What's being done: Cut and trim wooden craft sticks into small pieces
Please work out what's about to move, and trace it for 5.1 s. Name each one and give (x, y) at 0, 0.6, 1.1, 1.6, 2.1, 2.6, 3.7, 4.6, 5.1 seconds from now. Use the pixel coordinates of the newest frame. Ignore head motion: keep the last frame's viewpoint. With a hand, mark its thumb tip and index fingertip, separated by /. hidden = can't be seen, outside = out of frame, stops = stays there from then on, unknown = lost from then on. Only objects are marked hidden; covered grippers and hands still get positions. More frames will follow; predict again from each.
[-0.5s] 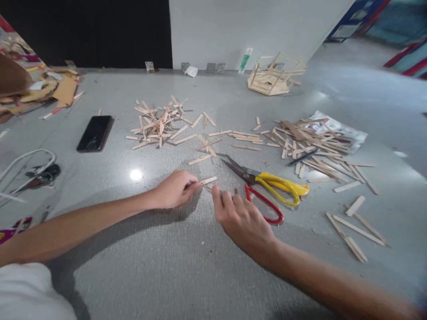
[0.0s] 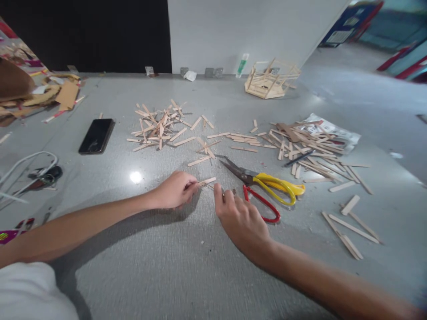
wooden craft stick: (202, 183) (199, 189) (194, 190) (193, 190) (196, 192) (195, 191) (192, 186) (215, 194) (213, 196)
slim metal craft knife: (213, 188) (217, 195) (207, 196) (204, 190) (206, 192) (204, 191) (210, 200) (255, 199) (260, 204)
left hand: (201, 186)/(191, 198) (197, 191)/(186, 199) (188, 185)/(173, 190) (189, 188)/(175, 197) (193, 189)/(178, 197) (189, 188)/(174, 192) (189, 185)/(177, 196) (217, 196)/(212, 208) (215, 201)/(219, 197)
right hand: (229, 196)/(220, 189) (230, 196)/(220, 192) (222, 204)/(206, 189) (218, 201)/(207, 187) (223, 207)/(210, 192) (216, 202)/(208, 190) (225, 207)/(214, 194) (232, 194)/(232, 208) (233, 201)/(233, 205)

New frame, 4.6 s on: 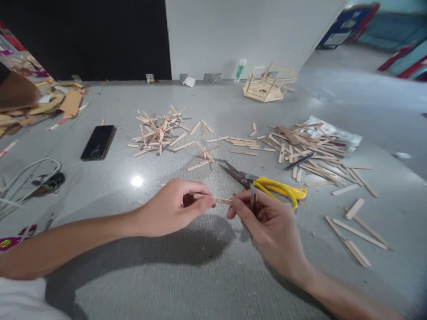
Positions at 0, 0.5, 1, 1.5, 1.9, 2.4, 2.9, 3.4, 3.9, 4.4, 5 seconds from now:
wooden craft stick: (215, 199) (212, 201) (220, 207) (212, 200) (210, 197) (210, 199) (210, 202) (209, 191) (209, 192) (220, 185) (224, 185)
slim metal craft knife: (254, 204) (259, 209) (250, 214) (239, 211) (234, 212) (234, 216) (234, 216) (236, 217) (235, 216) (245, 209) (248, 207)
left hand: (216, 201)/(212, 213) (214, 206)/(219, 202) (210, 200)/(219, 201) (206, 197)/(212, 202) (208, 196)/(208, 200) (207, 198)/(209, 203) (207, 199)/(206, 204) (212, 201)/(210, 200) (208, 205)/(212, 212) (200, 185)/(189, 198) (191, 193)/(210, 178)
right hand: (232, 199)/(232, 213) (233, 206)/(233, 210) (222, 215)/(225, 216) (213, 207)/(213, 209) (211, 208)/(210, 207) (212, 210)/(209, 206) (211, 211)/(209, 208) (213, 210)/(212, 206) (214, 211)/(212, 207) (223, 202)/(223, 203) (224, 203)/(225, 205)

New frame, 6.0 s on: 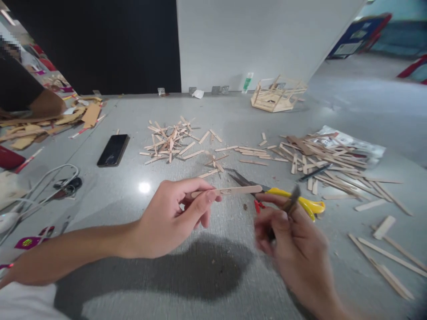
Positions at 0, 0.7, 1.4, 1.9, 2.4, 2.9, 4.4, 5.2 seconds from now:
wooden craft stick: (227, 191) (226, 193) (219, 200) (215, 198) (214, 198) (216, 195) (211, 205) (211, 205)
slim metal craft knife: (288, 208) (250, 233) (232, 222) (247, 231) (236, 234) (237, 210) (223, 213) (223, 211)
left hand: (218, 193)/(218, 207) (217, 201)/(211, 215) (212, 205)/(207, 213) (210, 205)/(204, 216) (209, 204)/(205, 216) (213, 197)/(206, 212) (206, 204)/(197, 214) (208, 204)/(196, 214)
right hand: (273, 206)/(258, 203) (248, 231)/(236, 210) (227, 216)/(218, 210) (231, 208)/(224, 213) (222, 210)/(215, 208) (240, 212)/(228, 203) (244, 220)/(227, 208) (241, 219)/(228, 207)

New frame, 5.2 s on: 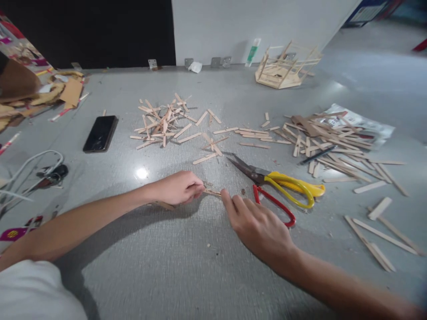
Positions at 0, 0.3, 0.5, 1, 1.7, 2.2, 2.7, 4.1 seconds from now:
slim metal craft knife: (220, 196) (222, 198) (220, 199) (220, 196) (228, 202) (227, 201) (226, 200) hidden
right hand: (239, 204)/(225, 192) (238, 203)/(225, 193) (237, 203)/(224, 192) (240, 203)/(225, 192) (251, 209)/(227, 194) (252, 207)/(229, 192) (248, 204)/(228, 192) unknown

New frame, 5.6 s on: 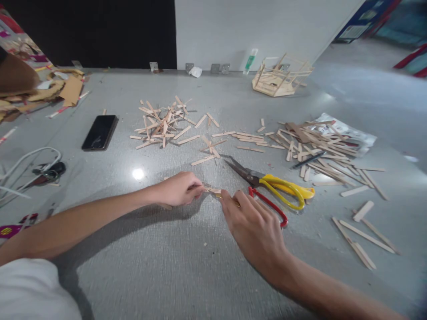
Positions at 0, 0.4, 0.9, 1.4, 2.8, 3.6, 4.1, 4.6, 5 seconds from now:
wooden craft stick: (207, 188) (208, 189) (208, 188) (209, 190) (205, 188) (207, 175) (223, 179) (220, 183) (213, 183)
slim metal craft knife: (221, 198) (230, 199) (224, 199) (223, 200) (215, 195) (230, 187) (241, 209) (233, 207) (241, 220)
left hand: (207, 190)/(193, 202) (207, 191)/(194, 202) (207, 190)/(194, 202) (205, 190)/(193, 202) (209, 192)/(191, 199) (208, 177)/(199, 191) (215, 189)/(214, 203) (206, 194)/(207, 202) (205, 190)/(202, 199)
right hand: (233, 203)/(224, 193) (230, 200)/(223, 196) (235, 204)/(223, 197) (242, 206)/(225, 197) (228, 204)/(216, 189) (239, 194)/(226, 182) (243, 212)/(237, 196) (233, 208)/(224, 199) (226, 196)/(217, 194)

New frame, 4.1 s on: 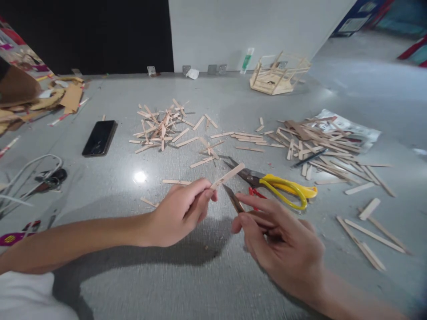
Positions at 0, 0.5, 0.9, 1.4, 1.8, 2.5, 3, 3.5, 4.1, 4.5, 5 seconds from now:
wooden craft stick: (220, 181) (218, 185) (212, 185) (209, 186) (209, 186) (209, 186) (207, 184) (209, 186) (203, 181) (206, 180) (209, 183)
slim metal craft knife: (240, 212) (232, 209) (241, 222) (225, 207) (231, 220) (234, 215) (234, 216) (230, 218) (229, 217) (231, 212) (224, 202)
left hand: (213, 192)/(212, 206) (205, 197)/(206, 205) (204, 193)/(201, 202) (204, 193)/(199, 202) (205, 191)/(198, 203) (207, 188)/(196, 201) (206, 187)/(196, 200) (207, 189)/(196, 201) (203, 185)/(195, 198) (203, 180)/(196, 195) (206, 182)/(198, 197)
right hand: (243, 214)/(235, 198) (232, 210)/(223, 201) (225, 198)/(217, 196) (217, 200)/(213, 197) (215, 196)/(214, 196) (217, 193)/(217, 194) (218, 194)/(216, 195) (214, 193)/(215, 194) (214, 194)/(214, 194) (221, 191)/(219, 191) (220, 198)/(216, 198)

